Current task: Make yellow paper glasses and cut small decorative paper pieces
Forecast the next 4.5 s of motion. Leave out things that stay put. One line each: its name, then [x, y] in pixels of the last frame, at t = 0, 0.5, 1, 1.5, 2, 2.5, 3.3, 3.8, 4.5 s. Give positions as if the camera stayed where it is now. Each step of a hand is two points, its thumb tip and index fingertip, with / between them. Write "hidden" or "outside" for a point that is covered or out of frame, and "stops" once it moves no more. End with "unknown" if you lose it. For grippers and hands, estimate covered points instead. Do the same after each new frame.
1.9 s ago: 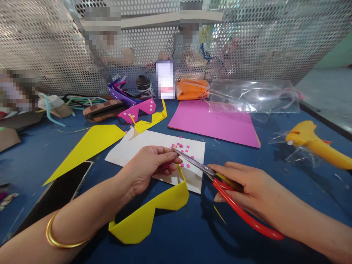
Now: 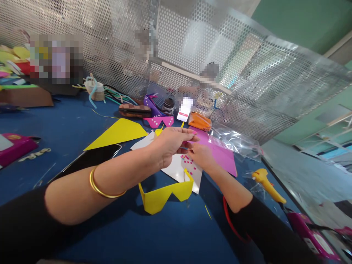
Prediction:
red and yellow scissors: [226, 205] [226, 205] [226, 205] [226, 205] [226, 205] [239, 198] [215, 150] [212, 153] [216, 169]
small pink paper strip: [196, 136] [196, 138] [196, 139] [195, 139] [194, 146] [190, 151] [194, 162] [194, 165] [186, 154]
left hand: [196, 136]/[198, 137] [197, 138]/[199, 139] [199, 137]/[199, 139] [195, 137]/[196, 138] [194, 144]/[193, 145] [192, 151]/[188, 152] [194, 163]/[192, 161] [193, 166]/[193, 167] [185, 155]/[185, 157]
right hand: [185, 153]/[186, 147] [185, 156]/[186, 150] [184, 157]/[184, 150] [189, 153]/[189, 151] [225, 191]/[222, 183] [240, 208]/[235, 195] [194, 160]/[198, 151] [193, 163]/[195, 153] [208, 188]/[203, 171]

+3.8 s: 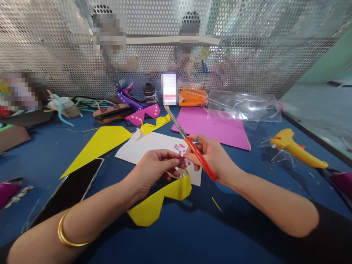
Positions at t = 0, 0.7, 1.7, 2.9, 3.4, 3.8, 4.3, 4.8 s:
red and yellow scissors: [190, 144] [206, 161] [204, 165] [207, 159] [203, 164] stops
small pink paper strip: [184, 158] [174, 147] [174, 151] [174, 150] stops
left hand: [182, 161]/[183, 161] [173, 149]/[173, 151] [175, 152]/[176, 156] [175, 152]/[175, 152] [175, 150]/[174, 150] [174, 150]/[173, 150] [175, 151]/[176, 153] [175, 150]/[176, 154]
right hand: [179, 158]/[184, 142] [210, 179]/[201, 160] [204, 182]/[195, 170] [206, 177]/[199, 157] [205, 181]/[196, 162] [205, 176]/[195, 162] [206, 175]/[195, 161] [203, 182]/[196, 164]

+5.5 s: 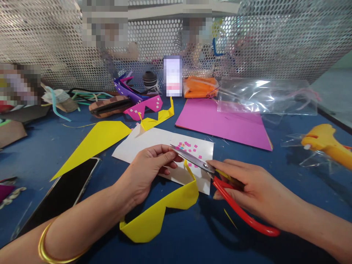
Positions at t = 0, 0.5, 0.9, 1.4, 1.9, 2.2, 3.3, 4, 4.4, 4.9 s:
red and yellow scissors: [217, 176] [219, 171] [220, 170] [218, 174] [218, 175] [218, 175] [258, 161] [247, 180] stops
small pink paper strip: [177, 150] [178, 150] [176, 148] [177, 149] [176, 151] [176, 151] [166, 141] [172, 146] [173, 146] [174, 145]
left hand: [178, 152]/[180, 156] [178, 150]/[179, 155] [178, 152]/[177, 152] [177, 153]/[178, 154] [177, 154]/[179, 154] [177, 154]/[180, 154] [168, 143]/[167, 141] [173, 146]/[168, 146] [174, 148]/[170, 147] [171, 146]/[172, 145]
right hand: [214, 186]/[202, 168] [216, 181]/[207, 162] [216, 185]/[208, 160] [217, 186]/[205, 164] [218, 181]/[204, 163] [217, 183]/[204, 166] [258, 169]/[250, 154] [195, 134]/[195, 134] [189, 139]/[186, 130] [184, 141]/[179, 145]

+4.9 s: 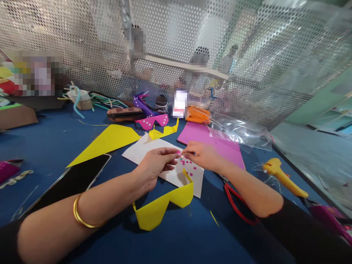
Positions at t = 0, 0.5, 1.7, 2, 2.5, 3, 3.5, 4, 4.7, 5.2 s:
red and yellow scissors: [228, 186] [228, 186] [228, 186] [228, 186] [230, 185] [224, 180] [215, 174] [211, 181] stops
small pink paper strip: [180, 154] [182, 156] [185, 156] [187, 156] [184, 154] [183, 152] [182, 151] [183, 153] [182, 155] [182, 157]
left hand: [179, 154]/[180, 153] [187, 158]/[183, 156] [189, 159]/[188, 165] [188, 156]/[186, 164] [187, 155]/[185, 161] [186, 153]/[184, 161] [184, 153]/[183, 156] [184, 154]/[184, 159] [184, 157]/[182, 163] [184, 158]/[183, 163]
right hand: [186, 152]/[182, 156] [182, 155]/[183, 157] [184, 152]/[186, 158] [199, 157]/[197, 157] [242, 197]/[229, 180] unknown

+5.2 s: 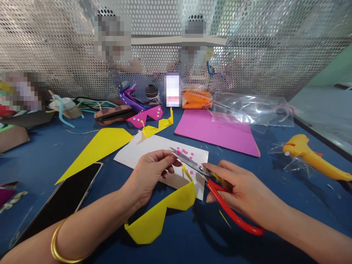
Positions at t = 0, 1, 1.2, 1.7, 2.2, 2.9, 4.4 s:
red and yellow scissors: [212, 180] [219, 166] [218, 168] [212, 176] [212, 177] [212, 177] [285, 254]
small pink paper strip: [176, 154] [170, 146] [171, 146] [175, 153] [176, 154] [177, 154] [193, 178]
left hand: [179, 156]/[179, 162] [174, 147]/[172, 148] [174, 147]/[172, 149] [178, 154]/[179, 157] [178, 156]/[178, 158] [179, 157]/[180, 159] [194, 180]/[194, 162]
right hand: [207, 189]/[199, 166] [210, 178]/[208, 157] [209, 183]/[206, 157] [209, 186]/[201, 165] [210, 185]/[201, 165] [211, 183]/[201, 166] [198, 176]/[199, 172]

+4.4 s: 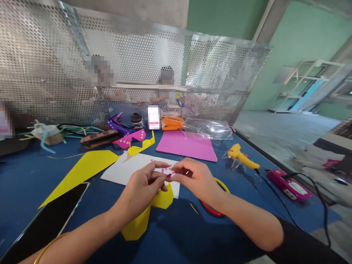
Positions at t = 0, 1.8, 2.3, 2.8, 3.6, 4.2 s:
red and yellow scissors: [209, 198] [209, 198] [209, 198] [209, 198] [204, 197] [219, 201]
triangular yellow paper sheet: [84, 170] [84, 170] [84, 170] [99, 164] [133, 151] [144, 158]
left hand: [168, 177]/[170, 167] [165, 170]/[166, 165] [97, 150]/[93, 151] unknown
right hand: [172, 175]/[173, 173] [194, 151]/[194, 144] [203, 176]/[200, 173] [202, 177]/[198, 176] [212, 191]/[202, 178] [204, 177]/[198, 167]

